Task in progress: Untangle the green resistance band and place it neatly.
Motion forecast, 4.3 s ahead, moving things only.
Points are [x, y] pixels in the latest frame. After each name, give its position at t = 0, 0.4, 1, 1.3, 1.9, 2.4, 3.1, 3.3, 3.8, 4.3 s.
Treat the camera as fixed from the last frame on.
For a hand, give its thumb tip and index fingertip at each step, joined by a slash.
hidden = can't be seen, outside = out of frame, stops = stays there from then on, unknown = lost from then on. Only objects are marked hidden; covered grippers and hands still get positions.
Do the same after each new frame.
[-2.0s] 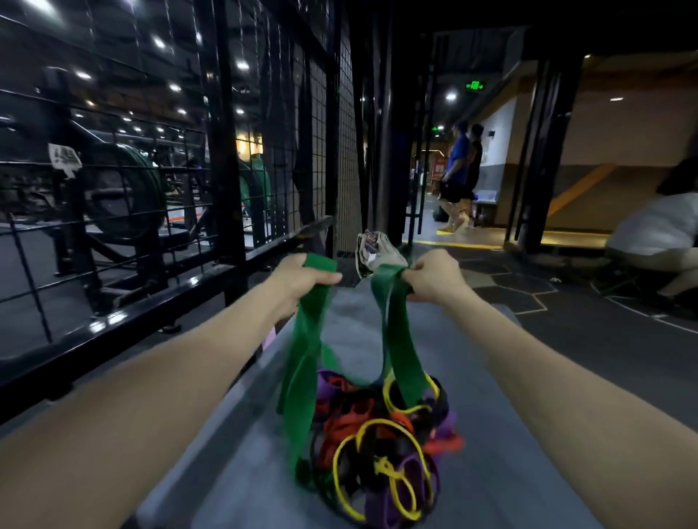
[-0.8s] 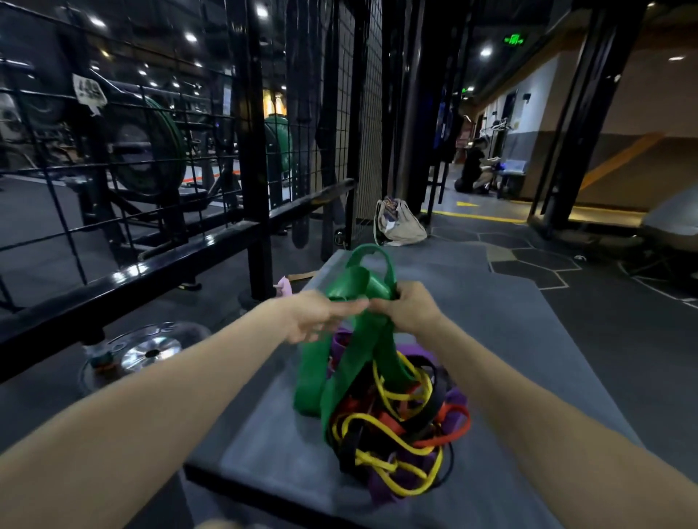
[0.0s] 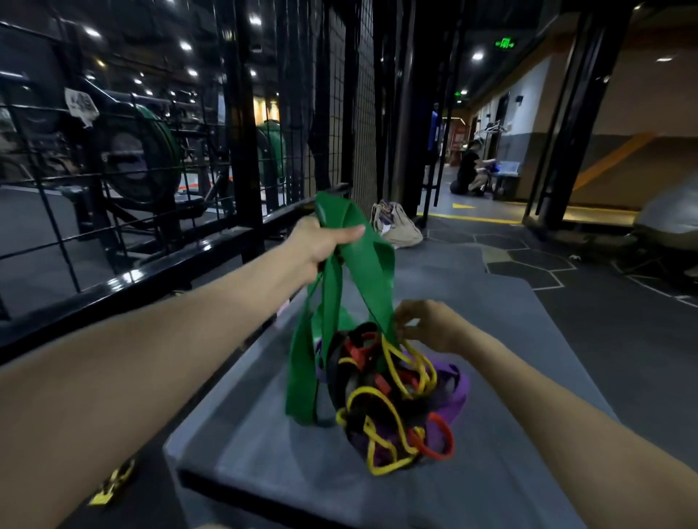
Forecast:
green resistance band: [340, 273] [347, 223] [322, 260] [324, 285] [333, 318] [323, 336] [314, 362] [306, 368] [295, 377] [305, 370]
red resistance band: [387, 387] [399, 352] [398, 340] [393, 354] [366, 400] [360, 419] [360, 419] [362, 424] [373, 413] [392, 383]
yellow resistance band: [387, 409] [370, 370] [388, 337] [380, 365] [369, 399] [375, 414] [364, 420] [363, 427] [356, 432] [356, 432]
black resistance band: [371, 398] [373, 350] [399, 342] [398, 370] [384, 433] [386, 463] stops
purple resistance band: [436, 398] [436, 398] [424, 379] [424, 390] [419, 398] [395, 417] stops
left hand: [369, 227]/[351, 226] [387, 146]/[355, 162] [322, 197]/[314, 201] [315, 243]/[314, 237] [316, 279]/[306, 270] [316, 299]/[313, 283] [303, 342]/[302, 330] [299, 348]/[299, 337] [287, 360]/[280, 348] [288, 353]/[283, 332]
right hand: [401, 333]/[396, 330] [379, 284]/[397, 298] [414, 207]/[420, 239] [418, 251]/[424, 273] [402, 302]/[408, 315] [398, 316]/[402, 325] [383, 378]/[383, 368] [357, 404]/[360, 400] [355, 389]/[370, 393] [383, 345]/[386, 347]

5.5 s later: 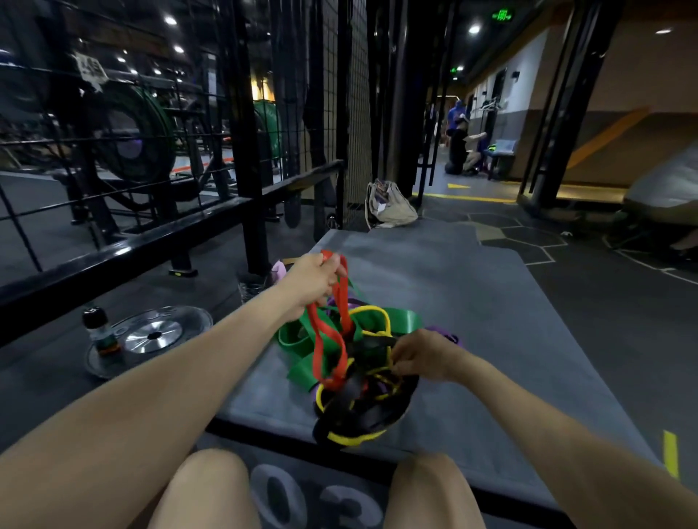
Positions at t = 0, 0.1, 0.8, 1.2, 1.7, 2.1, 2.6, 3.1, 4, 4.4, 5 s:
green resistance band: [311, 338] [311, 338] [311, 338] [311, 338] [311, 338] [316, 329] [334, 305] [370, 243] [408, 220] [392, 255] [395, 289]
red resistance band: [330, 322] [314, 326] [330, 293] [323, 294] [300, 298] [294, 294] [311, 271] [390, 279] [389, 301] [371, 321] [371, 321]
yellow resistance band: [365, 376] [354, 386] [353, 391] [352, 382] [347, 381] [347, 381] [369, 350] [375, 307] [381, 299] [377, 301] [420, 316]
black resistance band: [368, 398] [370, 402] [371, 367] stops
left hand: [336, 253]/[343, 274] [334, 254]/[336, 276] [350, 248]/[353, 255] [338, 252]/[340, 262] [308, 263]/[308, 279] [305, 260]/[305, 277] [325, 236]/[330, 245] [392, 221]/[400, 234] [406, 238]/[404, 243] [371, 281]/[352, 277] [323, 326]/[298, 298]
right hand: [394, 367]/[395, 364] [398, 357]/[399, 357] [373, 307]/[379, 286] [359, 313]/[358, 319] [342, 323]/[348, 322] [364, 318]/[369, 324] [365, 256]/[369, 259] [413, 195]/[408, 193] [439, 167]/[438, 175] [449, 207]/[448, 203] [441, 244]/[444, 239]

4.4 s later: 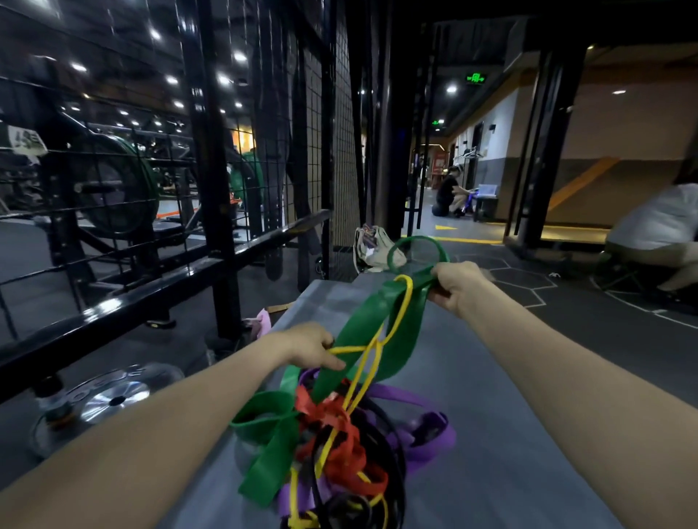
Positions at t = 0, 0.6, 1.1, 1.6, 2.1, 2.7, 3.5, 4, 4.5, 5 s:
green resistance band: [365, 338] [373, 374] [354, 414] [332, 325] [458, 303] [436, 366] [450, 340] [469, 363] [480, 344] [470, 360]
red resistance band: [340, 438] [340, 438] [340, 438] [340, 438] [340, 438] [340, 438] [340, 438] [340, 438] [427, 375] [376, 413]
yellow resistance band: [354, 382] [404, 395] stops
left hand: [346, 361]/[324, 358] [294, 410]/[268, 373] [259, 423]/[260, 423] [316, 248]/[324, 229] [449, 272]/[468, 253] [360, 357]/[350, 359] [460, 259]/[467, 256] [430, 358]/[414, 373] [459, 334]/[469, 323] [421, 345]/[416, 338]
right hand: [430, 275]/[429, 271] [424, 315]/[426, 311] [407, 331]/[410, 330] [404, 303]/[407, 305] [468, 316]/[462, 302] [455, 377]/[455, 374] [461, 361]/[463, 352] [474, 387]/[478, 383] [476, 365]/[481, 345] [469, 387]/[474, 390]

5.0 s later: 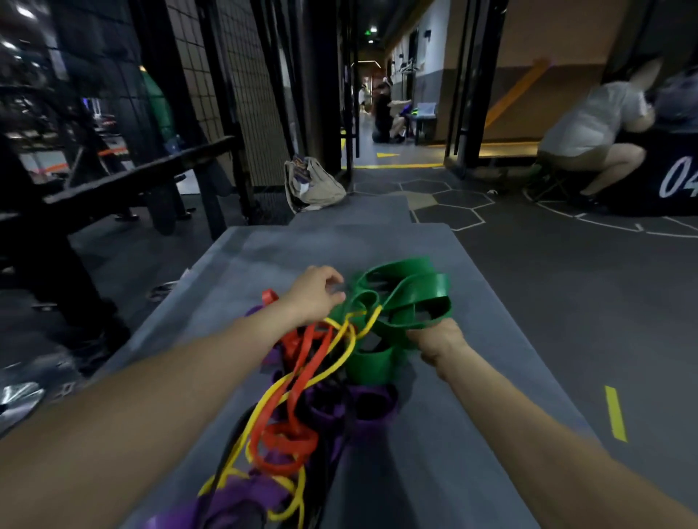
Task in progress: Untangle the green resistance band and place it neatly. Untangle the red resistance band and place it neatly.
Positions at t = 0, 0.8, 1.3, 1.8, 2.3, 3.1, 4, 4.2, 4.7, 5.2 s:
red resistance band: [292, 387] [286, 372] [279, 373] [298, 364] [306, 363] [272, 362] [272, 362] [272, 362] [294, 347] [288, 339]
yellow resistance band: [289, 398] [263, 463] [237, 480] [256, 463] [276, 448] [255, 446] [259, 435] [260, 441] [287, 446] [286, 433]
black resistance band: [284, 464] outside outside outside outside outside outside outside outside outside
left hand: [343, 293]/[337, 284] [268, 419]/[265, 414] [252, 407]/[249, 409] [231, 408]/[233, 392] [287, 401]/[270, 370] [233, 337]/[237, 361] [259, 321]/[278, 352] [272, 334]/[285, 367] [322, 326]/[322, 304] [294, 274]/[288, 288]
right hand: [405, 334]/[411, 334] [295, 407]/[295, 395] [258, 465]/[273, 454] [339, 350]/[334, 359] [363, 326]/[354, 351] [350, 358]/[341, 344] [339, 338]/[321, 298] [323, 345]/[322, 350] [365, 360]/[344, 351] [378, 364]/[352, 347]

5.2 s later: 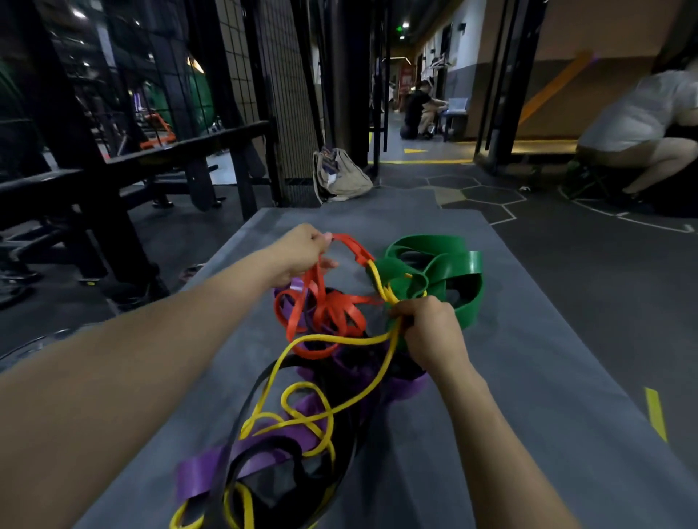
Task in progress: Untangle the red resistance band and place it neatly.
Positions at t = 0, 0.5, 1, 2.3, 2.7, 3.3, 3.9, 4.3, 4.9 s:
red resistance band: [324, 297] [319, 271] [341, 281] [381, 265] [426, 282] [373, 293] [349, 302] [366, 305] [379, 305]
yellow resistance band: [316, 393] [318, 388] [316, 391] [326, 384] [326, 384] [327, 383] [313, 399] [325, 403] [325, 407]
left hand: [332, 235]/[327, 247] [356, 235]/[366, 219] [355, 266]/[357, 250] [365, 238]/[356, 239] [397, 268]/[401, 237] [373, 289]/[374, 293] [345, 299]/[333, 311] [363, 314]/[355, 325] [361, 310]/[374, 294]
right hand: [412, 325]/[386, 309] [415, 291]/[405, 268] [375, 263]/[385, 279] [456, 264]/[448, 253] [464, 279]/[464, 272] [396, 262]/[394, 250] [374, 308]/[378, 301] [387, 305]/[377, 292] [401, 313]/[385, 300]

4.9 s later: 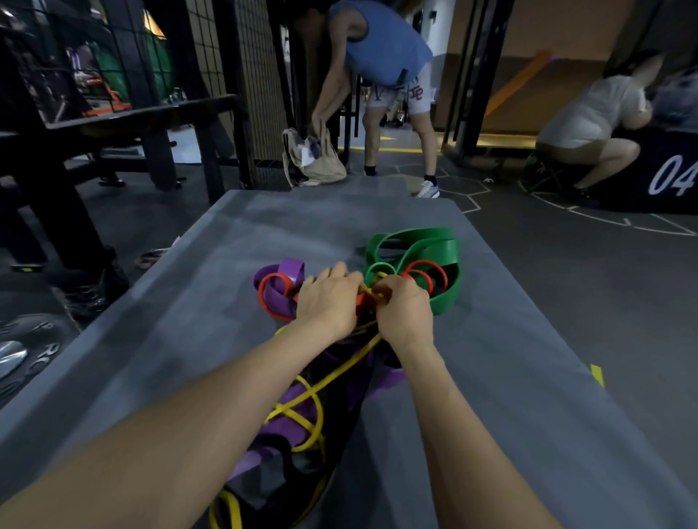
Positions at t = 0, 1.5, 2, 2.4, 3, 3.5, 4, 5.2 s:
red resistance band: [365, 292] [264, 276] [280, 272] [255, 272] [236, 279] [214, 274] [207, 290] [340, 298]
yellow resistance band: [311, 398] [282, 418] [287, 414] [294, 397] [295, 407] [283, 413] stops
left hand: [346, 298]/[358, 281] [259, 287]/[247, 288] [302, 298]/[300, 293] [247, 255]/[260, 277] [217, 249]/[224, 268] [201, 251]/[208, 261] [214, 273]/[220, 289] [254, 314]/[246, 323]
right hand: [388, 301]/[371, 287] [332, 278]/[338, 280] [293, 296]/[281, 281] [353, 298]/[349, 287] [327, 303]/[320, 292] [293, 262]/[274, 245] [247, 250]/[225, 293] [340, 269]/[341, 272]

